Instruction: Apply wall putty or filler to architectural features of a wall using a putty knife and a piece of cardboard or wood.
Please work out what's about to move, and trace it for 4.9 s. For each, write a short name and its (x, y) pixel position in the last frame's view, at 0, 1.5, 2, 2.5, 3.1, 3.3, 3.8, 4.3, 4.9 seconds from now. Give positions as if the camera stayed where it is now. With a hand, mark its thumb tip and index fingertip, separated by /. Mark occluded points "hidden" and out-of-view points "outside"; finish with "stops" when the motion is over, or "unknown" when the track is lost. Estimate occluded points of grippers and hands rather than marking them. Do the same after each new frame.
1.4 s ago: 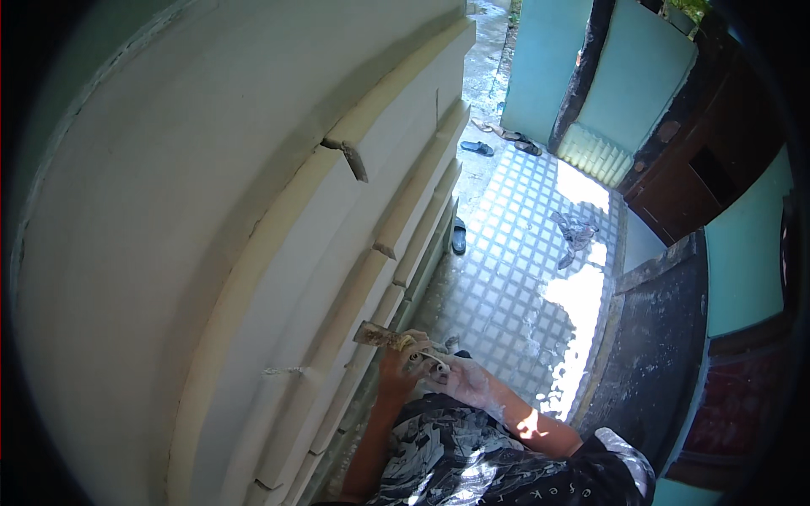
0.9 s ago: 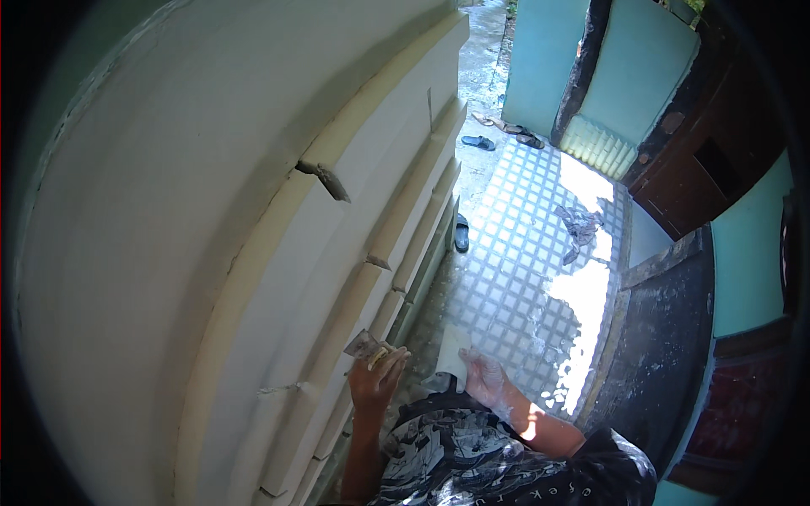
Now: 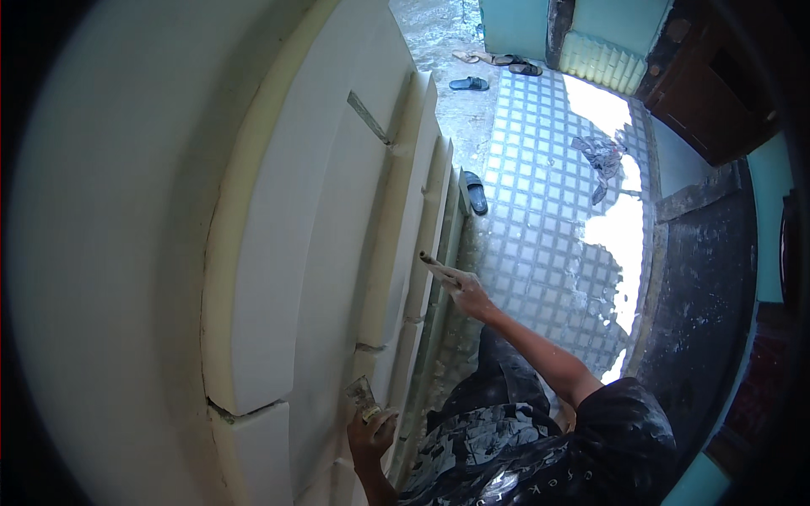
metal putty knife: (364, 401) (332, 423) stops
pale sandpaper sheet with rolled edge: (438, 268) (431, 200) (439, 208) (435, 197) (430, 196) (430, 194) (431, 192) (432, 193) (424, 189)
left hand: (395, 419)/(393, 413) (372, 422)/(374, 421) stops
right hand: (444, 282)/(436, 265) (430, 209)/(428, 187) (440, 217)/(445, 203) (437, 201)/(434, 191) (432, 209)/(432, 190) (429, 207)/(430, 187) (432, 199)/(433, 190) (432, 195)/(424, 188) (423, 195)/(413, 187)

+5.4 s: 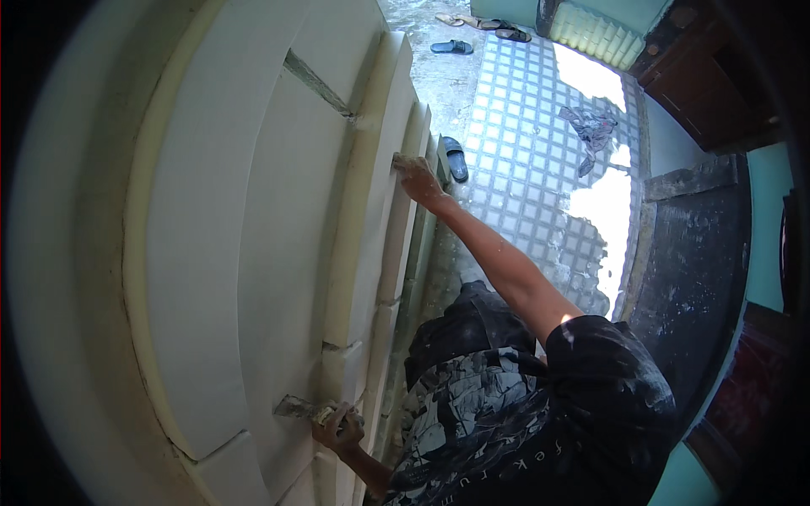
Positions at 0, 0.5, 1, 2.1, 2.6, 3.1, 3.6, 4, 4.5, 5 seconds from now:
metal putty knife: (305, 410) (308, 411) (320, 405) outside (345, 486) (364, 483) (390, 447) (376, 412) (377, 390) (401, 377)
pale sandpaper sheet with rolled edge: (402, 163) (398, 173) (394, 268) (364, 376) (448, 398) (513, 421) (459, 430) (472, 424) (490, 387) (487, 361)
left hand: (343, 408)/(343, 409) (347, 410)/(348, 409) (352, 414)/(352, 410) outside (366, 495)/(363, 490) (388, 492)/(385, 486) (401, 459)/(392, 448) (388, 418)/(369, 407) (391, 398)/(372, 388) (414, 392)/(391, 381)
right hand: (395, 167)/(385, 157) (395, 178)/(394, 167) (404, 275)/(388, 268) (359, 380)/(351, 370) (455, 406)/(452, 393) (507, 415)/(519, 402) (458, 429)/(464, 420) (469, 419)/(477, 411) (486, 380)/(491, 371) (476, 359)/(484, 349)

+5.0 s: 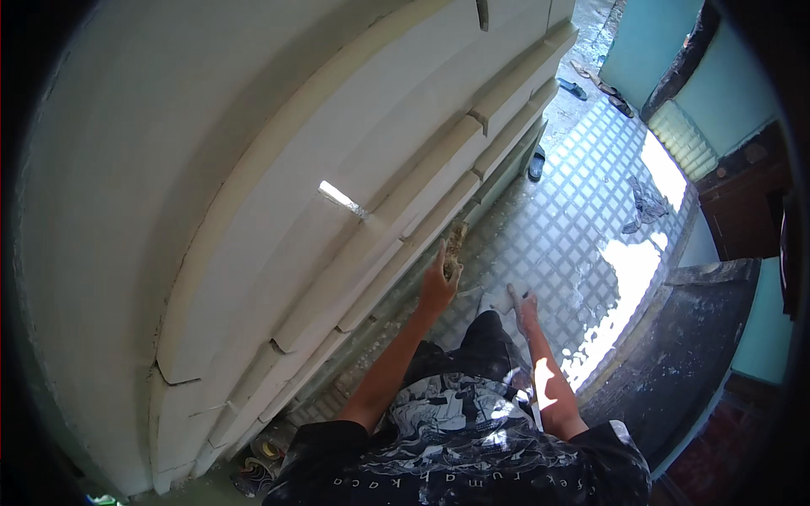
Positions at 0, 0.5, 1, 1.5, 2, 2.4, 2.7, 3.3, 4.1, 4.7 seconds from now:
metal putty knife: (454, 247) (345, 273) (322, 275) (341, 267) (350, 257) (350, 255) (351, 256) (343, 259) (324, 270) (316, 276)
pale sandpaper sheet with rolled edge: (514, 299) (434, 218) (423, 236) (419, 236) (421, 236) (420, 236) (407, 251) (420, 234) (438, 207) (456, 176)
left hand: (457, 269)/(441, 247) (339, 305)/(330, 285) (327, 303)/(330, 282) (338, 300)/(336, 287) (345, 295)/(339, 270) (348, 295)/(343, 269) (347, 293)/(341, 269) (342, 296)/(338, 274) (329, 300)/(326, 282) (322, 306)/(314, 284)
right hand: (507, 289)/(514, 288) (418, 224)/(433, 216) (418, 239)/(419, 238) (412, 239)/(419, 217) (415, 233)/(417, 220) (410, 236)/(415, 221) (400, 252)/(400, 238) (411, 244)/(413, 222) (430, 222)/(435, 193) (453, 189)/(452, 166)

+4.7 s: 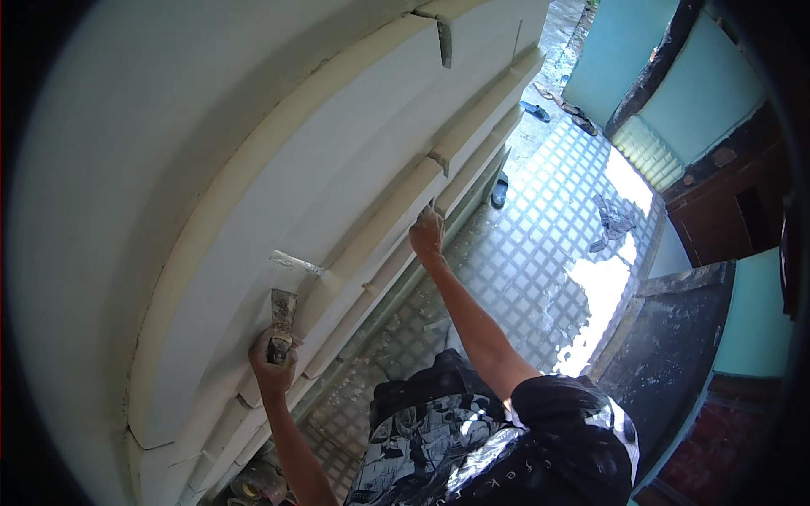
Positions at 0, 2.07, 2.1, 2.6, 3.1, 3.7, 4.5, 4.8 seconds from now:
metal putty knife: (281, 320) (395, 229) (397, 229) (393, 224) (378, 235) (378, 248) (399, 227) (371, 235)
pale sandpaper sheet with rolled edge: (425, 213) (482, 145) (485, 143) (496, 125) (494, 135) (454, 86) (498, 56) (482, 109)
left hand: (289, 351)/(280, 329) (411, 243)/(380, 235) (411, 244)/(379, 233) (416, 236)/(383, 224) (400, 246)/(371, 236) (394, 263)/(357, 243) (398, 248)/(383, 222) (398, 228)/(394, 219)
right hand: (422, 226)/(421, 202) (473, 163)/(481, 139) (472, 162)/(480, 139) (488, 136)/(492, 115) (489, 146)/(493, 128) (469, 117)/(453, 85) (498, 77)/(498, 56) (489, 123)/(486, 104)

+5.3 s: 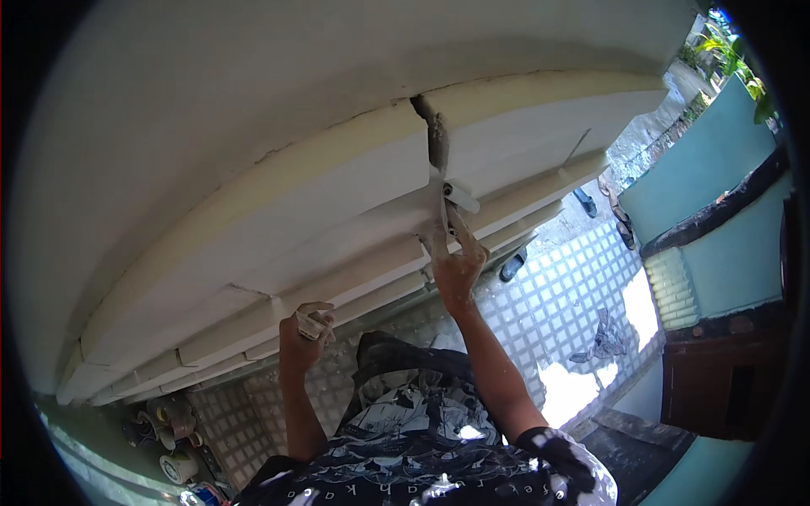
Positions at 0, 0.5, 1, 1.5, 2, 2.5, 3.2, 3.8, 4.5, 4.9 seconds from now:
metal putty knife: (311, 324) (299, 359) (248, 354) (237, 335) (229, 333) (234, 328) (244, 332) (242, 326) (279, 309) (275, 318)
pale sandpaper sheet with rolled edge: (456, 204) (482, 203) (326, 271) (314, 292) (298, 278) (384, 295) (452, 233) (491, 221) (462, 233) (582, 179)
left hand: (326, 325)/(327, 308) (306, 348)/(307, 339) (269, 346)/(272, 342) (263, 342)/(267, 335) (259, 338)/(263, 331) (260, 336)/(261, 329) (269, 336)/(271, 328) (270, 332)/(269, 324) (303, 319)/(303, 313) (298, 315)/(295, 309)
right hand: (443, 224)/(453, 206) (465, 197)/(475, 197) (304, 305)/(294, 284) (317, 326)/(293, 304) (293, 317)/(272, 295) (372, 319)/(354, 299) (444, 262)/(429, 244) (495, 253)/(474, 231) (472, 263)/(458, 243) (585, 200)/(577, 182)

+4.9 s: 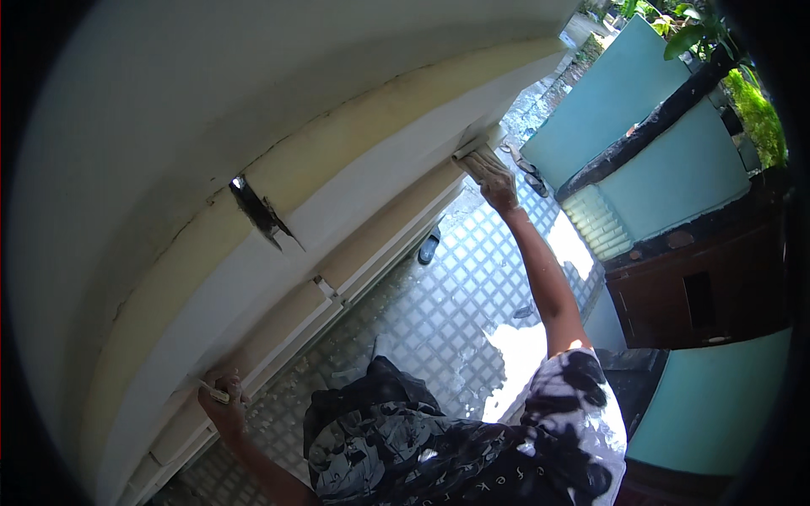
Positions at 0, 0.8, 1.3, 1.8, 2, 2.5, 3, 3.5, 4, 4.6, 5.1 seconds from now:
metal putty knife: (213, 391) (211, 402) (215, 397) (213, 393) (217, 395) (215, 397) (218, 397) (212, 400) (210, 408) (177, 477) (193, 469)
pale sandpaper sheet with rolled edge: (476, 156) (482, 182) (529, 161) (512, 132) (522, 143) (529, 157) (511, 150) (421, 226) (349, 335) (281, 370) (287, 415)
left hand: (232, 381)/(226, 375) (227, 390)/(219, 384) (229, 385)/(224, 380) (228, 380)/(223, 375) (231, 381)/(227, 376) (231, 382)/(227, 377) (233, 382)/(227, 379) (232, 384)/(228, 383) (237, 392)/(232, 385) (194, 466)/(196, 451) (211, 464)/(206, 455)
right hand: (484, 177)/(470, 161) (483, 190)/(478, 177) (528, 176)/(529, 165) (510, 151)/(505, 136) (521, 157)/(517, 139) (532, 168)/(530, 155) (511, 164)/(510, 152) (415, 224)/(420, 205) (358, 349)/(345, 329) (282, 376)/(280, 355) (293, 428)/(287, 411)

